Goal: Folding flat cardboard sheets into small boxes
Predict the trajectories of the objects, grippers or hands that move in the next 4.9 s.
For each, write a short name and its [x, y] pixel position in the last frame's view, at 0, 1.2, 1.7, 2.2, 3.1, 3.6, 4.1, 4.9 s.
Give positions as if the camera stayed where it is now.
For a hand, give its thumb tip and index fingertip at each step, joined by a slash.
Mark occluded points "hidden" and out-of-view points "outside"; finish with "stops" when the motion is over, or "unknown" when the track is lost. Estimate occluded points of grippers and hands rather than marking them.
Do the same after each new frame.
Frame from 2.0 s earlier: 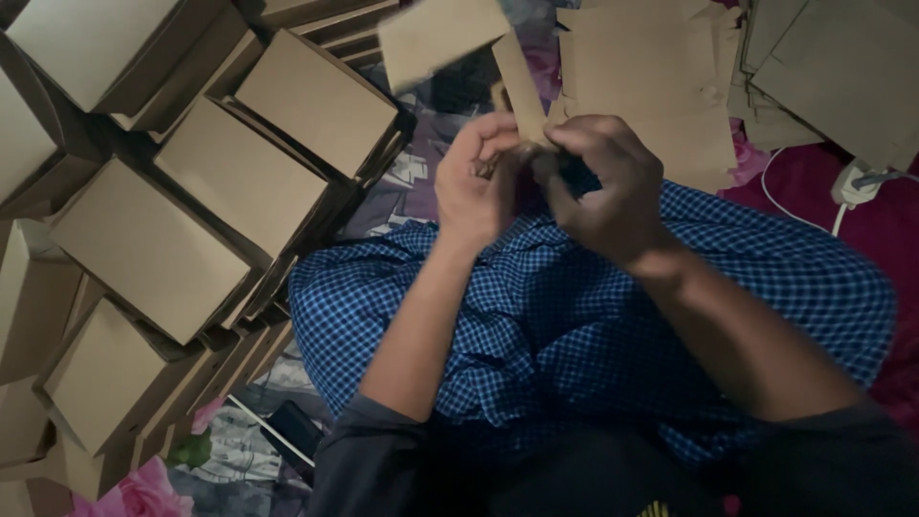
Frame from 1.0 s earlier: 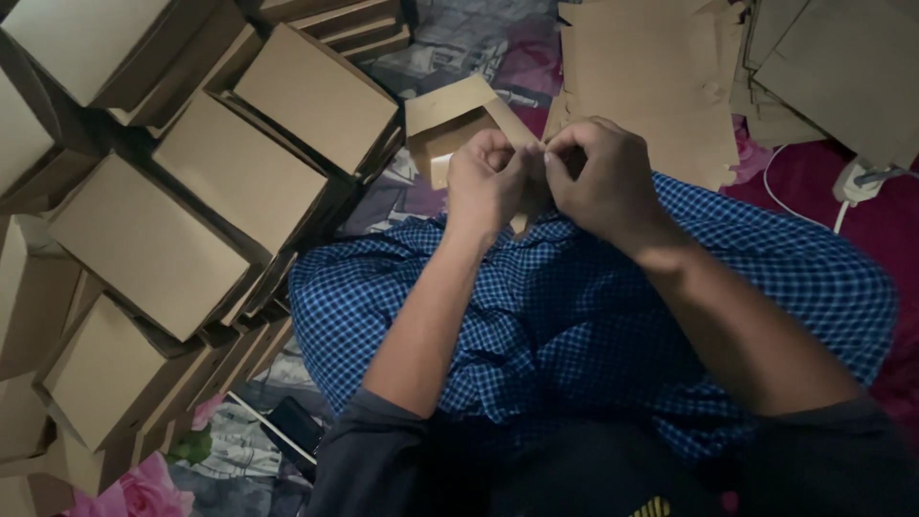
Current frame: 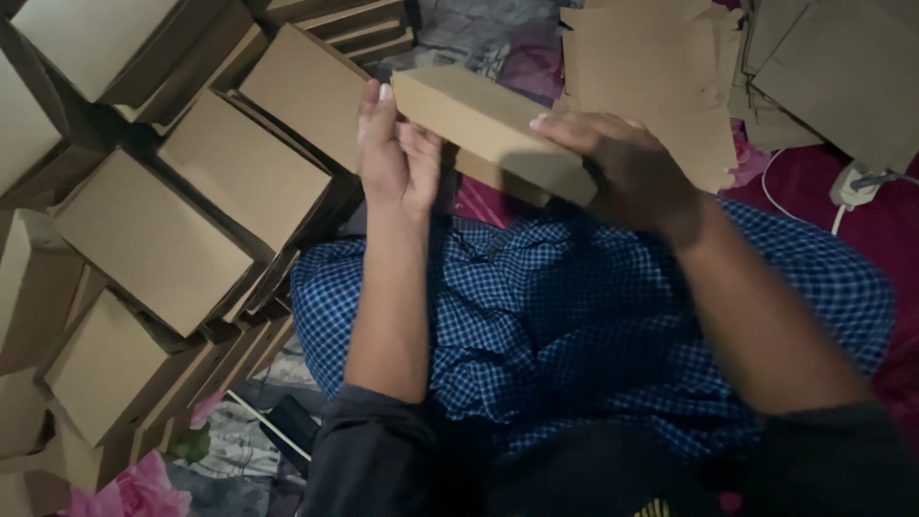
brown cardboard box: [491, 132] [519, 179] [521, 164] [528, 175] [541, 158] [539, 134] [524, 114] [525, 132]
left hand: [389, 96]/[377, 88] [520, 134]/[507, 102] [532, 143]/[517, 118] [523, 148]/[518, 120] [543, 156]/[523, 120] [536, 146]/[538, 140] [497, 164]/[497, 165] [486, 182]/[482, 188]
right hand: [553, 188]/[542, 126] [547, 147]/[552, 142] [563, 142]/[560, 140] [562, 144]/[563, 145] [541, 158]/[553, 148] [556, 147]/[560, 135] [512, 172]/[524, 141] [504, 193]/[511, 147]

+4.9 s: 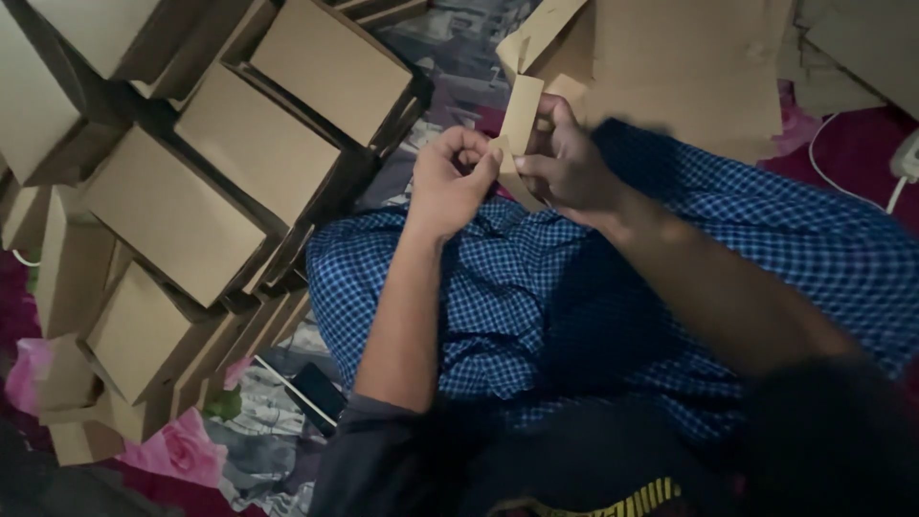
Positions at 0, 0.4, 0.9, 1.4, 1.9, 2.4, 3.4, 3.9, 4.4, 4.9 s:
brown cardboard box: [538, 98] [539, 96] [548, 95] [550, 88] [541, 90] [540, 89] [518, 80] [501, 101] [525, 143] [528, 112]
left hand: [496, 152]/[491, 158] [499, 147]/[491, 153] [498, 146]/[499, 149] [497, 149]/[506, 136] [497, 153]/[506, 139] [502, 157]/[503, 135] [533, 180]/[480, 81] [448, 122]/[445, 102] [485, 141]/[486, 141] [494, 138]/[492, 134]
right hand: [516, 164]/[525, 114] [515, 157]/[525, 107] [516, 157]/[526, 113] [518, 155]/[527, 107] [513, 154]/[527, 103] [517, 153]/[525, 104] [580, 120]/[559, 55] [580, 182]/[508, 147] [549, 194]/[537, 177] [532, 141]/[546, 135]

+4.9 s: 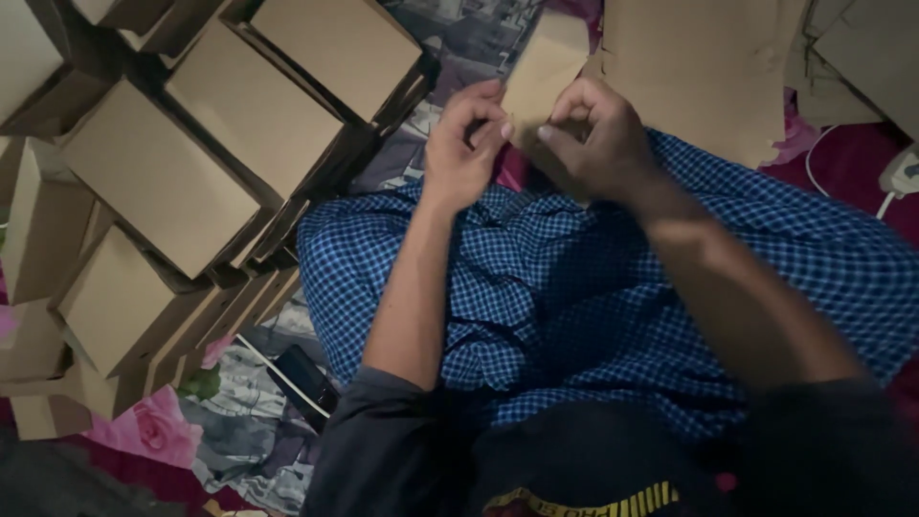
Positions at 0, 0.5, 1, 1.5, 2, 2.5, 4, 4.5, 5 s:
brown cardboard box: [543, 98] [535, 106] [535, 111] [541, 112] [529, 128] [542, 149] [525, 128] [539, 126] [517, 120]
left hand: [506, 123]/[504, 118] [507, 121]/[501, 126] [511, 120]/[503, 123] [513, 120]/[496, 91] [518, 125]/[509, 79] [522, 132]/[531, 98] [430, 83]/[443, 76] [481, 107]/[465, 118] [530, 128]/[514, 166]
right hand: [544, 129]/[559, 123] [536, 131]/[555, 112] [536, 137]/[547, 98] [534, 132]/[553, 84] [539, 150]/[559, 80] [542, 120]/[569, 67] [655, 61]/[653, 23] [571, 149]/[589, 64] [536, 145]/[561, 79]

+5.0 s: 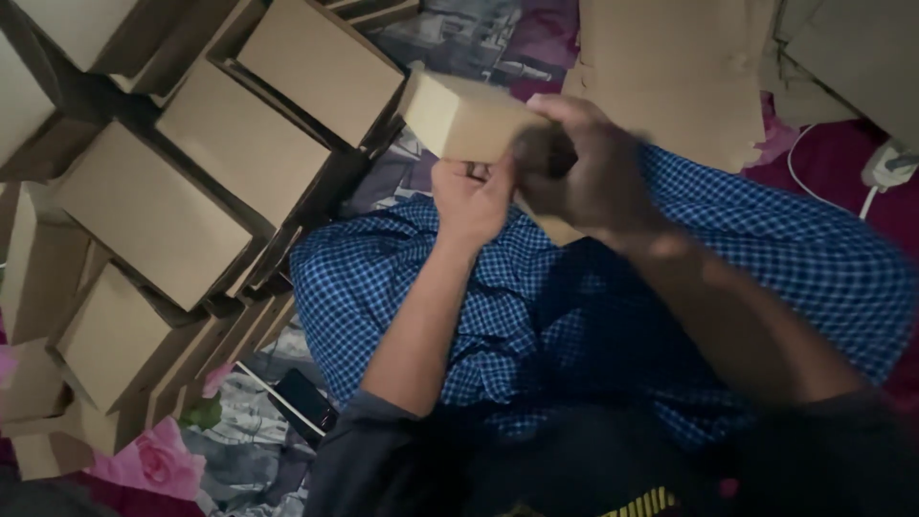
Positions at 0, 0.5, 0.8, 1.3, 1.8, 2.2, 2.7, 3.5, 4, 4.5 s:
brown cardboard box: [495, 141] [481, 146] [482, 116] [484, 105] [512, 137] [504, 117] [507, 144] [508, 147] [515, 148] [494, 57]
left hand: [510, 148]/[496, 185] [477, 129]/[490, 183] [504, 147]/[501, 188] [511, 113]/[521, 105] [459, 192]/[440, 149] [450, 153]/[440, 134] [447, 160]/[447, 150] [448, 147]/[434, 145] [461, 142]/[457, 137] [465, 148]/[456, 100]
right hand: [515, 165]/[535, 100] [511, 151]/[524, 124] [518, 155]/[540, 137] [510, 185]/[542, 106] [562, 143]/[560, 140] [541, 120]/[545, 113] [556, 143]/[577, 124] [572, 131]/[575, 114] [567, 130]/[571, 110] [560, 98]/[567, 77]

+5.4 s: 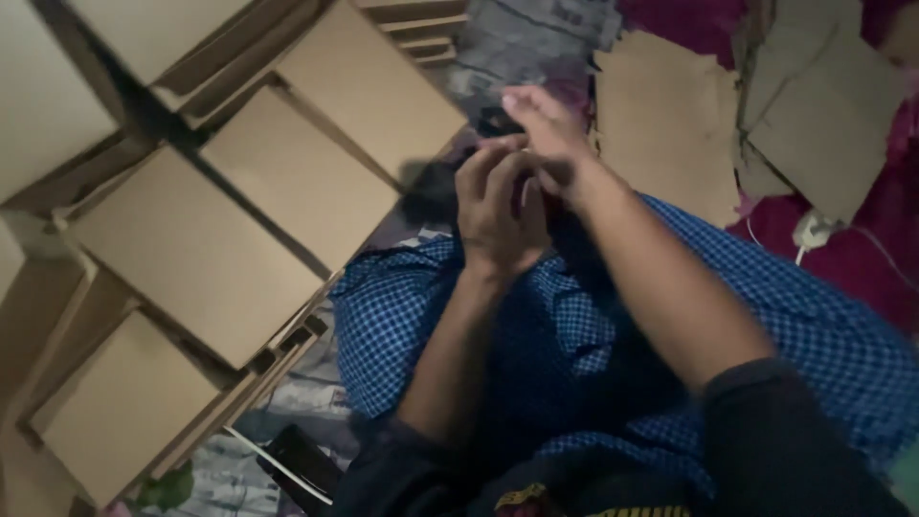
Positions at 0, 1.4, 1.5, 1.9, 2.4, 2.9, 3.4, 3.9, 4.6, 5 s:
flat die-cut cardboard sheet: [668, 126] [688, 141] [694, 137] [712, 110] [708, 118] [650, 103] [643, 146] [651, 156] [665, 170] [657, 165]
left hand: [527, 178]/[533, 158] [670, 301]/[628, 298] [679, 305]/[634, 292] [618, 300]/[621, 283] [598, 257]/[594, 250] [622, 161]/[609, 119] [562, 157]/[553, 143] [563, 192]/[564, 167] [568, 196]/[571, 189] [547, 191]/[551, 178]
right hand: [509, 99]/[502, 93] [652, 208]/[641, 208] [657, 197]/[647, 200] [787, 96]/[771, 89] [880, 76]/[865, 59] [704, 156]/[700, 153] [584, 214]/[581, 207] [589, 196]/[590, 204] [580, 208]/[588, 191] [585, 238]/[580, 200]

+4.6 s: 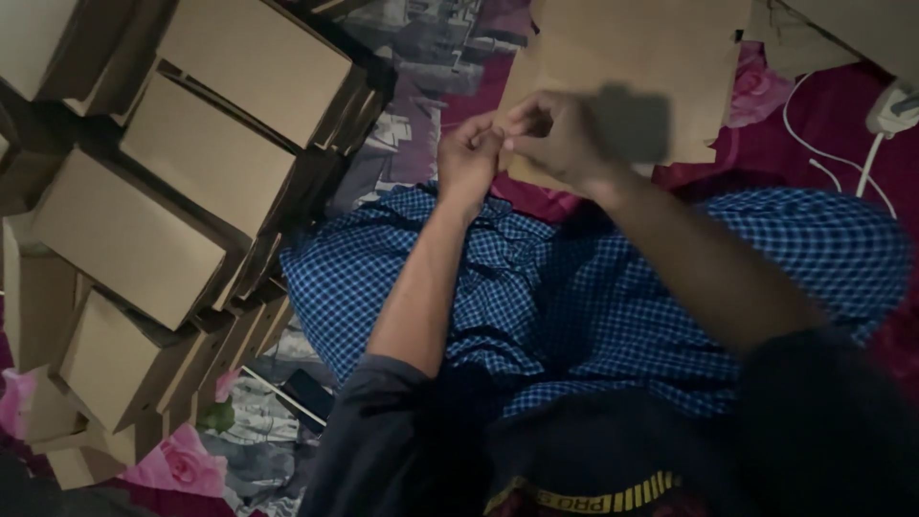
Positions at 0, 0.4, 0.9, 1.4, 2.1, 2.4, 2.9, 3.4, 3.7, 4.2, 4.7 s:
flat die-cut cardboard sheet: [617, 75] [608, 70] [584, 29] [512, 147] [522, 137] [518, 144] [535, 145] [538, 148] [541, 154] [510, 21] [512, 44]
left hand: [499, 128]/[506, 119] [483, 125]/[487, 109] [512, 103]/[525, 94] [528, 101]/[531, 73] [504, 92]/[506, 90] [512, 93]/[484, 82] [521, 100]/[516, 69] [528, 116]/[521, 77] [534, 127]/[529, 91] [588, 163]/[585, 142] [540, 120]/[537, 76]
right hand: [504, 141]/[511, 120] [507, 176]/[498, 133] [553, 86]/[555, 91] [548, 105]/[548, 31] [541, 84]/[523, 78] [555, 97]/[538, 72] [545, 71]/[559, 61] [539, 103]/[574, 45] [549, 137]/[568, 61] [635, 45]/outside [610, 52]/[594, 0]

